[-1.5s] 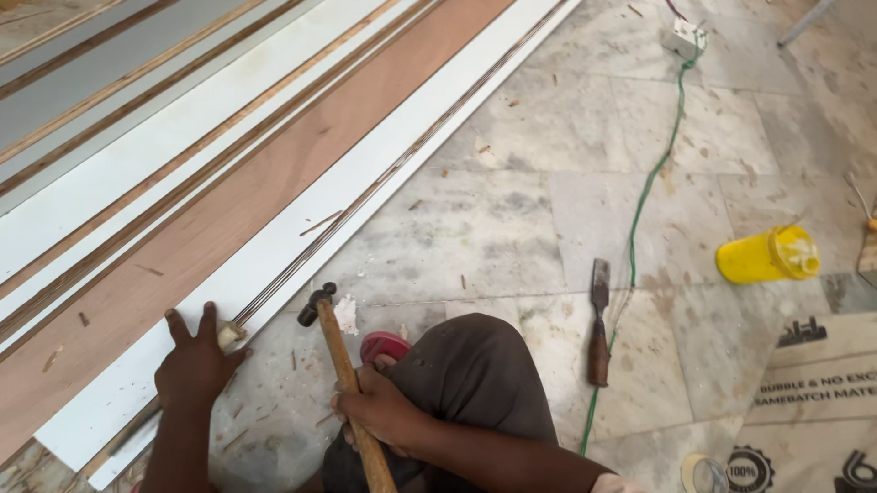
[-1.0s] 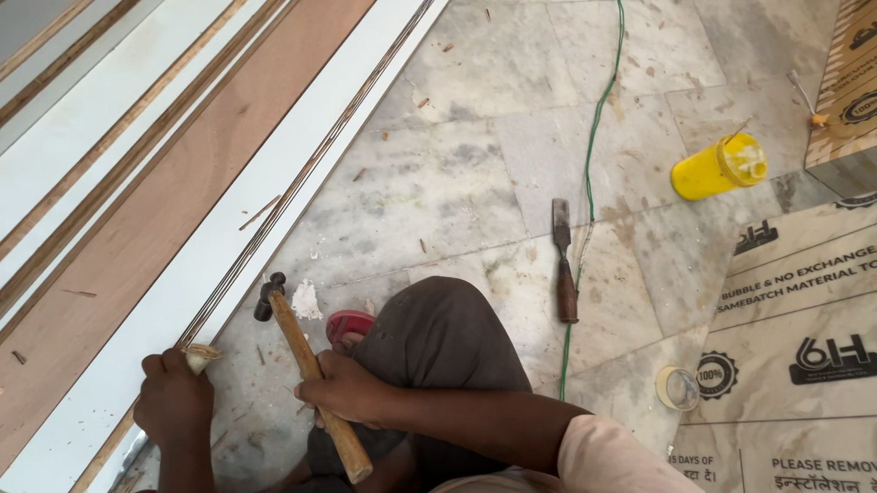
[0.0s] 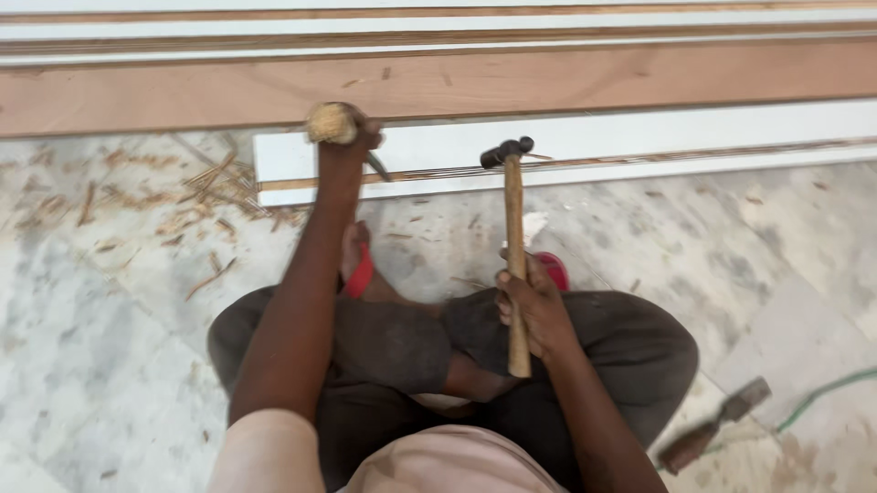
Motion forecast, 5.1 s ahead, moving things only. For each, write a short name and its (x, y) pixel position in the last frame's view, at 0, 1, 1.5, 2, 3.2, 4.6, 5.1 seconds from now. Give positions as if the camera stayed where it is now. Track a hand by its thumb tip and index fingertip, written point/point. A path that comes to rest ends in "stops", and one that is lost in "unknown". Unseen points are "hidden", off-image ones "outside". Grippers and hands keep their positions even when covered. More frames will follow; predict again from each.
ball-peen hammer with wooden handle: (515, 244) (511, 258) (511, 257) (509, 258) (561, 218) (528, 225) (595, 209)
narrow chisel with frayed pale wooden handle: (352, 144) (413, 149) (435, 151) (438, 150) (442, 136) (455, 148) (461, 150)
left hand: (377, 123)/(361, 117) (444, 144)/(437, 134) (465, 152)/(460, 136) (470, 152)/(464, 141) (471, 141)/(470, 120) (484, 155)/(475, 127) (489, 158)/(469, 133)
right hand: (501, 278)/(501, 255) (500, 282)/(498, 263) (499, 282)/(498, 264) (499, 283)/(498, 265) (533, 278)/(539, 251) (519, 254)/(517, 259) (564, 239)/(557, 246)

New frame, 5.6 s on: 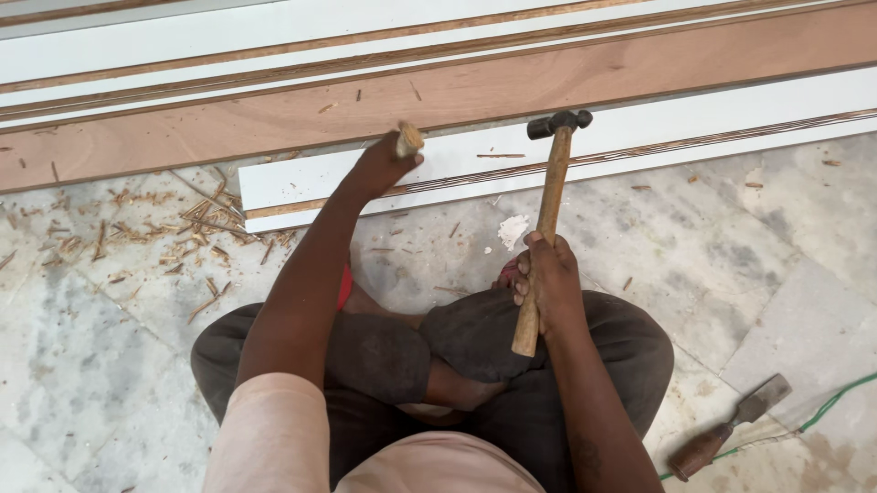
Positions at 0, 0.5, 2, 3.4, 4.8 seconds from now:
ball-peen hammer with wooden handle: (547, 226) (527, 228) (503, 211) (541, 214) (572, 203)
narrow chisel with frayed pale wooden handle: (401, 153) (416, 145) (419, 151) (460, 165) (444, 170)
left hand: (423, 157)/(410, 138) (442, 146)/(434, 137) (441, 163)/(437, 151) (486, 168)/(477, 152) (471, 173)/(461, 162)
right hand: (532, 231)/(528, 246) (513, 234)/(511, 247) (490, 256)/(493, 246) (522, 234)/(519, 242) (542, 239)/(541, 238)

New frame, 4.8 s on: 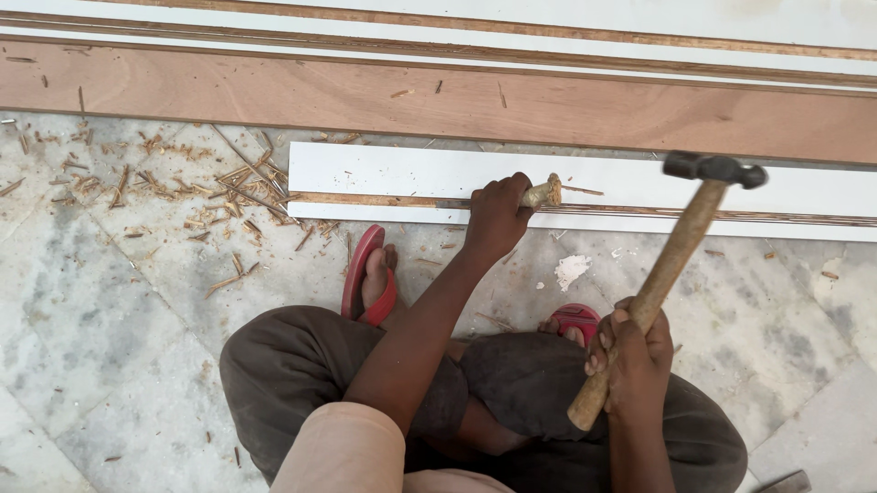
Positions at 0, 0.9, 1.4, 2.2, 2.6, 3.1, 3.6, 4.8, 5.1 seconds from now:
ball-peen hammer with wooden handle: (658, 283) (638, 282) (664, 277) (599, 304) (599, 310) (631, 308) (666, 295) (620, 305) (746, 306)
narrow chisel with frayed pale wooden handle: (504, 199) (523, 205) (519, 195) (523, 198) (525, 201) (529, 205) (513, 205) stops
left hand: (533, 208)/(525, 195) (552, 214)/(546, 200) (550, 198)/(539, 188) (551, 204)/(539, 192) (555, 206)/(545, 194) (556, 211)/(546, 199) (539, 214)/(532, 199) stops
right hand: (614, 314)/(611, 312) (604, 317)/(604, 306) (608, 331)/(615, 315) (577, 339)/(578, 327) (575, 343)/(576, 334) (603, 343)/(605, 329) (617, 339)/(621, 323) (595, 343)/(596, 331) (674, 345)/(681, 330)

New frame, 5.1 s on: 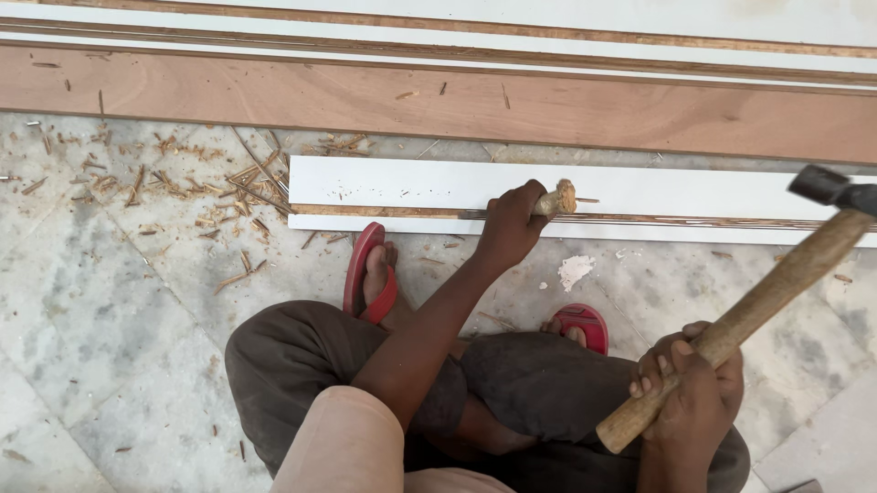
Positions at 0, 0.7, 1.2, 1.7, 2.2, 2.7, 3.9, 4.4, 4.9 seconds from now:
ball-peen hammer with wooden handle: (754, 308) (628, 319) (648, 320) (682, 316) (722, 320) (597, 324) (740, 327) (607, 339) (599, 342)
narrow chisel with frayed pale wooden handle: (523, 207) (520, 208) (521, 219) (520, 214) (509, 213) (517, 211) (513, 219) (503, 217) (505, 219)
left hand: (549, 216)/(541, 203) (550, 216)/(536, 202) (551, 225)/(539, 212) (549, 220)/(536, 209) (539, 220)/(527, 207) (546, 218)/(533, 203) (542, 229)/(530, 218) stops
right hand: (679, 348)/(686, 333) (602, 351)/(601, 339) (609, 357)/(613, 343) (623, 353)/(633, 340) (663, 355)/(670, 338) (569, 361)/(573, 354) (687, 359)/(693, 342) (589, 368)/(587, 353) (573, 378)/(573, 362)

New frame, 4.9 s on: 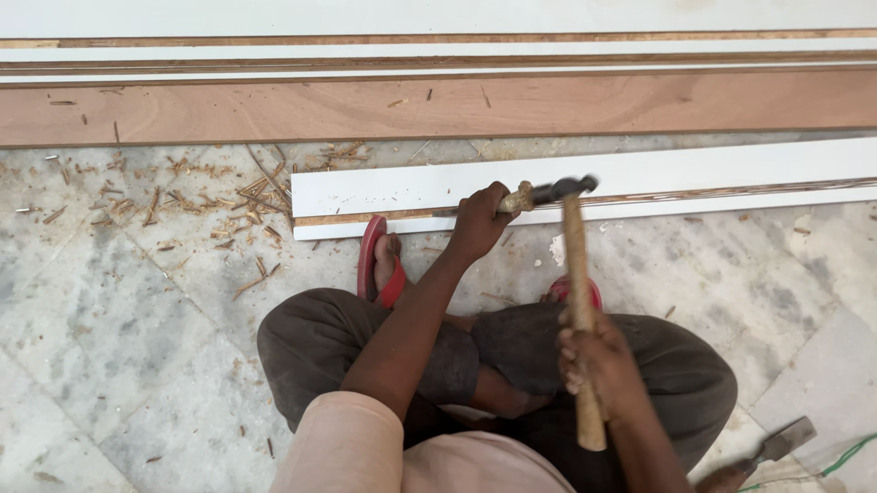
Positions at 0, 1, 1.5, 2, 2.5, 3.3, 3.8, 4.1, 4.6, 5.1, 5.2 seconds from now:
ball-peen hammer with wooden handle: (581, 299) (554, 297) (666, 267) (596, 279) (584, 263) (593, 240) (592, 231) (597, 239) (650, 231) (625, 238) (548, 266)
narrow chisel with frayed pale wooden handle: (488, 205) (464, 203) (470, 203) (462, 209) (455, 205) (505, 205) (499, 200) (502, 197) (481, 177) (467, 173) (466, 175)
left hand: (518, 211)/(505, 202) (489, 208)/(476, 199) (500, 207)/(485, 198) (495, 212)/(478, 204) (484, 203)/(477, 192) (532, 214)/(524, 190) (532, 204)/(518, 188) (534, 201)/(523, 186) (513, 184)/(504, 163) (497, 186)/(488, 171) (499, 191)/(489, 176)
right hand: (562, 333)/(561, 320) (535, 325)/(535, 314) (625, 311)/(626, 298) (571, 318)/(574, 305) (563, 293)/(566, 283) (569, 256)/(565, 253) (568, 258)/(567, 251) (570, 278)/(572, 269) (585, 298)/(596, 283) (569, 298)/(578, 290) (546, 303)/(552, 297)

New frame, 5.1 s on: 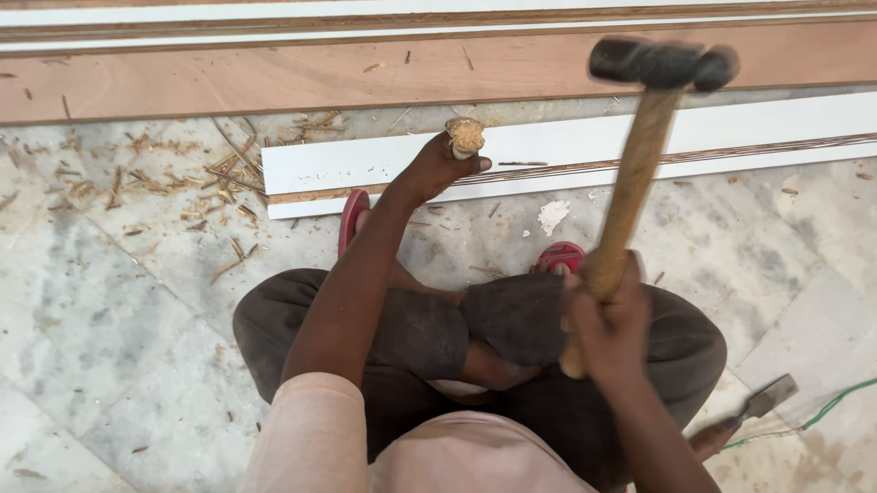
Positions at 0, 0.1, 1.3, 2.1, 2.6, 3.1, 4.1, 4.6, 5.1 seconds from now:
ball-peen hammer with wooden handle: (623, 215) (542, 246) (576, 265) (578, 257) (578, 256) (532, 250) (539, 339) stops
narrow chisel with frayed pale wooden handle: (456, 151) (455, 154) (488, 173) (488, 166) (483, 165) (382, 120) (625, 348) (619, 328) (609, 317)
left hand: (488, 164)/(478, 148) (490, 169)/(479, 154) (509, 177)/(507, 160) (512, 173)/(505, 154) (504, 168)/(497, 149) (388, 110)/(399, 114) (665, 338)/(641, 289) (633, 308)/(625, 292) (627, 307)/(619, 272)
right hand: (566, 279)/(575, 271) (541, 286)/(547, 279) (565, 298)/(566, 287) (563, 292)/(568, 281) (557, 293)/(560, 283) (523, 267)/(523, 270) (676, 268)/(639, 248) (744, 229)/(647, 243) (730, 244)/(650, 252)

